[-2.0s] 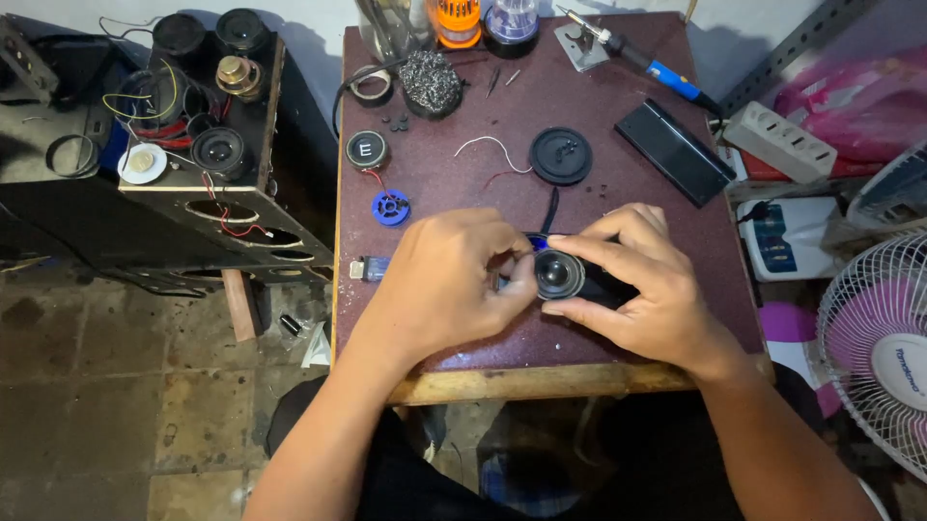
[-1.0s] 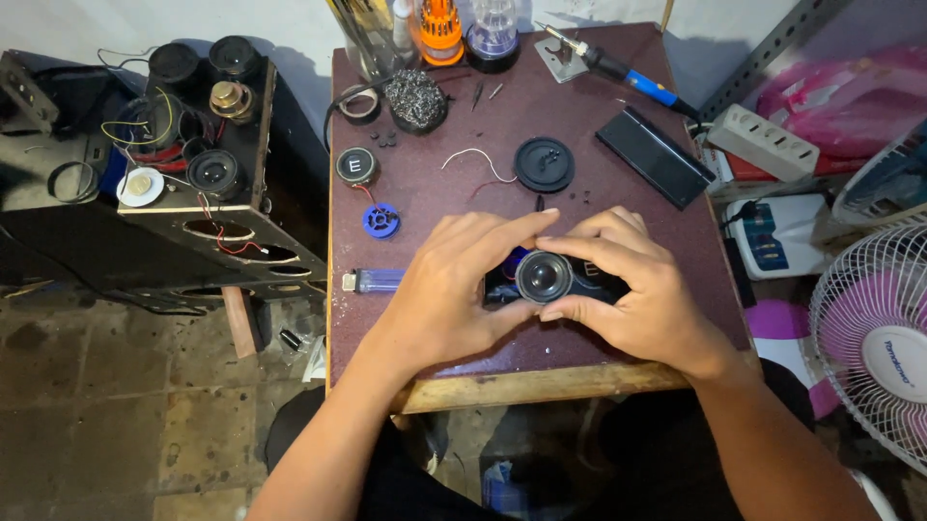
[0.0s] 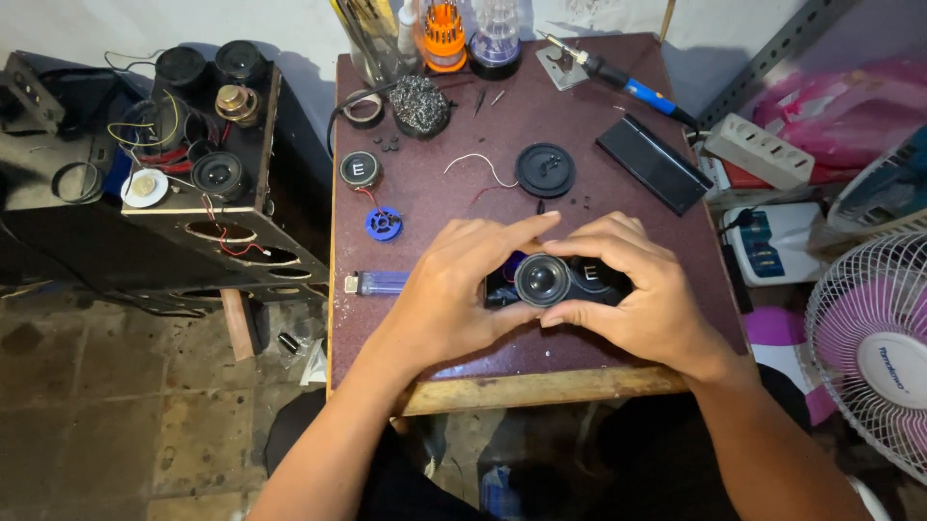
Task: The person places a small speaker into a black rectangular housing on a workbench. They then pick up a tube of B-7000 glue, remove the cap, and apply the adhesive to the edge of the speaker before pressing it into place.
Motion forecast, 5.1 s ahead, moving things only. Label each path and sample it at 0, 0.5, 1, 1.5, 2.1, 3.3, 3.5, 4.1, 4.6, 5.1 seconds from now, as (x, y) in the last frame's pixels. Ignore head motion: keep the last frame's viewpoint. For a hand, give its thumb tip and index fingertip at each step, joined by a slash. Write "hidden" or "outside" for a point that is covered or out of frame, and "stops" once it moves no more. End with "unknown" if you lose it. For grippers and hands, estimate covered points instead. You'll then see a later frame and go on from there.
left hand: (550, 312)/(552, 220) (548, 309)/(551, 215) (548, 305)/(552, 218) (548, 306)/(555, 219) (545, 305)/(555, 217) (545, 301)/(545, 211) (546, 302)/(547, 212) (542, 298)/(546, 213) stops
right hand: (538, 327)/(550, 249) (571, 267)/(565, 263) (570, 266)/(564, 265) (579, 264)/(576, 273) (580, 266)/(574, 273) (570, 266)/(562, 264) (570, 264)/(569, 268) stops

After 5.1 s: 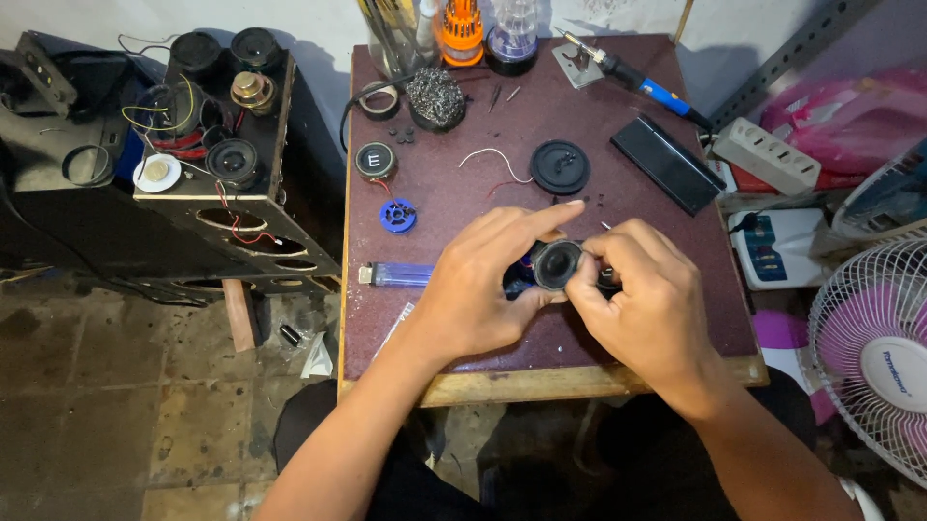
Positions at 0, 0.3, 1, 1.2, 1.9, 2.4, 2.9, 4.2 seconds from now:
right hand: (594, 256)/(590, 256) (593, 256)/(588, 259) (595, 255)/(586, 259) (597, 252)/(587, 257) (597, 263)/(582, 257) (585, 274)/(582, 265) (576, 283)/(579, 267) (582, 270)/(585, 269)

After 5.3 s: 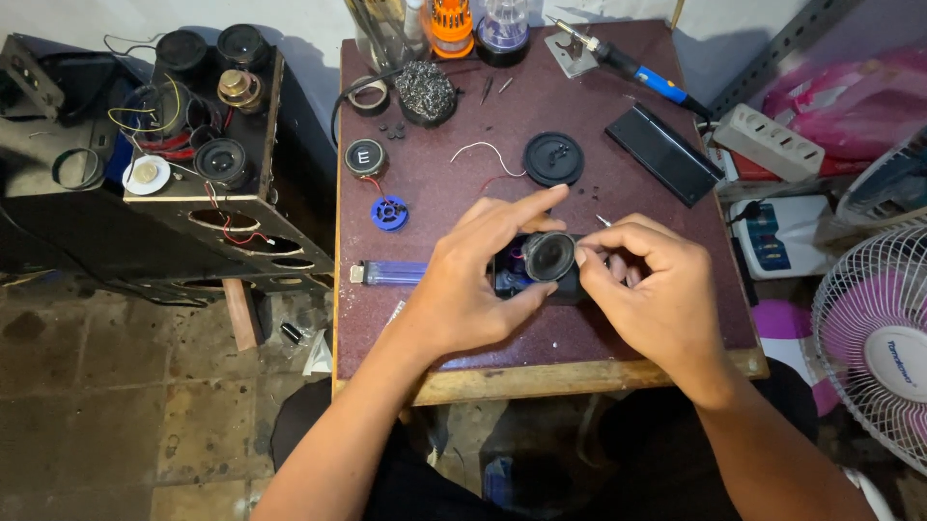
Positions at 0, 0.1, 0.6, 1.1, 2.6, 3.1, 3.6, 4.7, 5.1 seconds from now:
left hand: (551, 285)/(560, 193) (549, 286)/(563, 193) (553, 283)/(563, 192) (545, 287)/(553, 180) (562, 297)/(545, 173) (559, 297)/(540, 173) (541, 278)/(536, 187) (518, 251)/(522, 179) (513, 251)/(516, 171)
right hand: (583, 252)/(579, 254) (584, 253)/(578, 252) (588, 250)/(584, 252) (589, 250)/(583, 252) (553, 272)/(562, 226) (555, 272)/(559, 223) (547, 278)/(560, 229) (543, 277)/(553, 227) (546, 273)/(549, 227)

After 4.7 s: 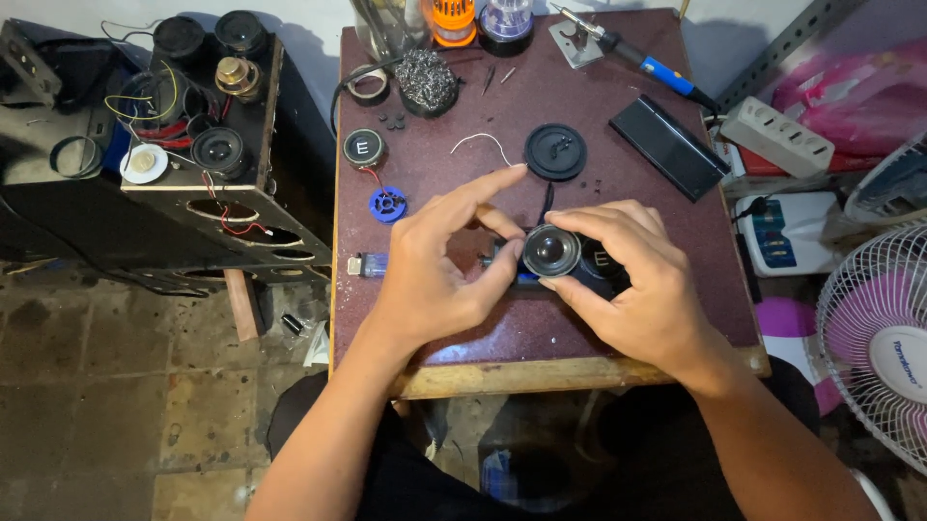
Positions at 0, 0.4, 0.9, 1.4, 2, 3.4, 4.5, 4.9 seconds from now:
left hand: (516, 244)/(521, 171) (511, 244)/(515, 162) (506, 251)/(497, 148) (508, 253)/(499, 158) (513, 243)/(499, 147) (499, 229)/(497, 148) (508, 310)/(512, 161) (508, 308)/(512, 162)

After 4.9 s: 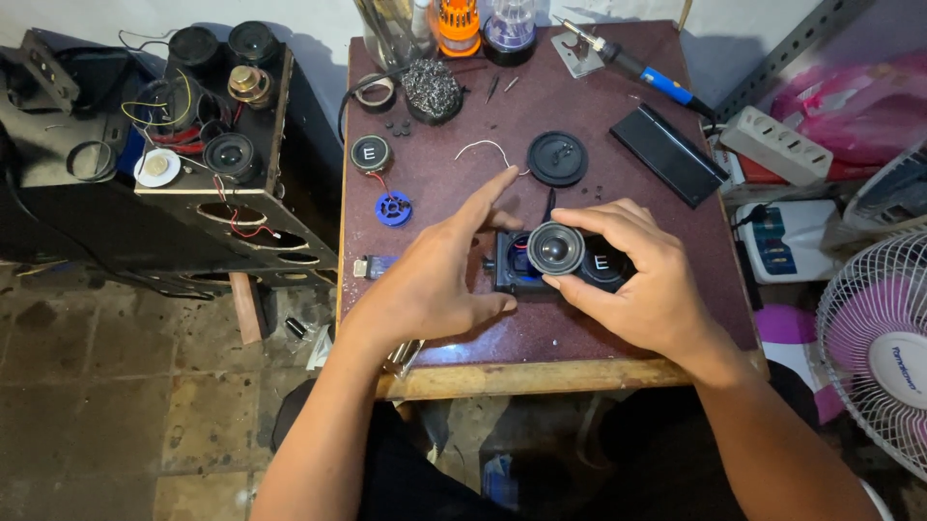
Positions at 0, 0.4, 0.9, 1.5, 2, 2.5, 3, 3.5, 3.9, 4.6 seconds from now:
small round silver-rimmed speaker: (555, 249) (559, 245) (573, 243) (572, 241) (558, 244) (539, 247) (532, 246) stops
left hand: (510, 310)/(515, 167) (510, 311)/(515, 167) (515, 308)/(507, 155) (512, 307)/(506, 160) (511, 307)/(511, 162) (508, 309)/(504, 162) (510, 316)/(503, 165) (506, 314)/(504, 165) (507, 312)/(505, 162) (498, 327)/(498, 173)
right hand: (549, 272)/(557, 215) (550, 268)/(557, 213) (566, 266)/(571, 213) (566, 264)/(563, 211) (559, 265)/(549, 215) (537, 276)/(531, 224) (541, 271)/(518, 223) (545, 277)/(520, 231) (550, 277)/(524, 229) (521, 198)/(519, 157)

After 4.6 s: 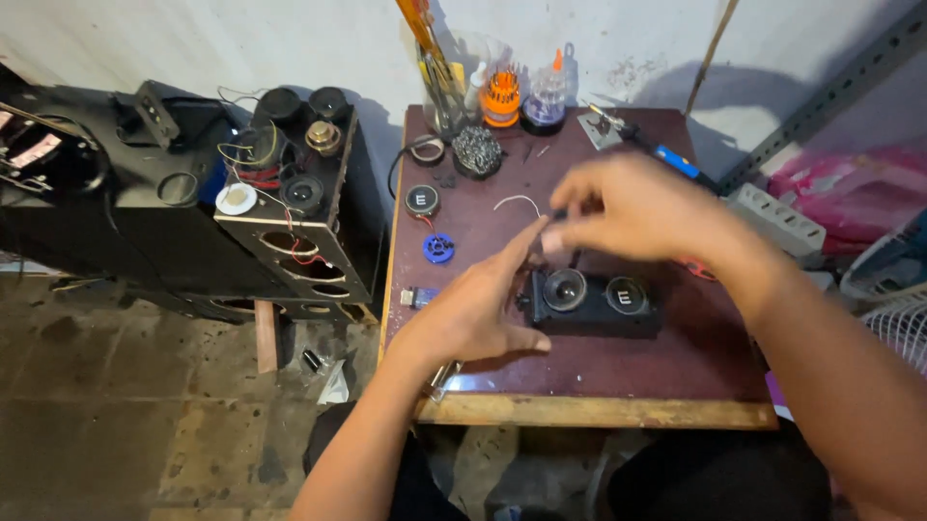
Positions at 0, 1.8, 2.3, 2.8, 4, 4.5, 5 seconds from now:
white B-7000 glue tube: (474, 90) hidden hidden (537, 21) (656, 340) (653, 330) (652, 338)
left hand: (537, 353)/(542, 222) (541, 341)/(546, 222) (540, 339)/(546, 223) (553, 340)/(539, 226) (666, 363)/(658, 321) (650, 343)/(666, 327) (652, 359)/(653, 321)

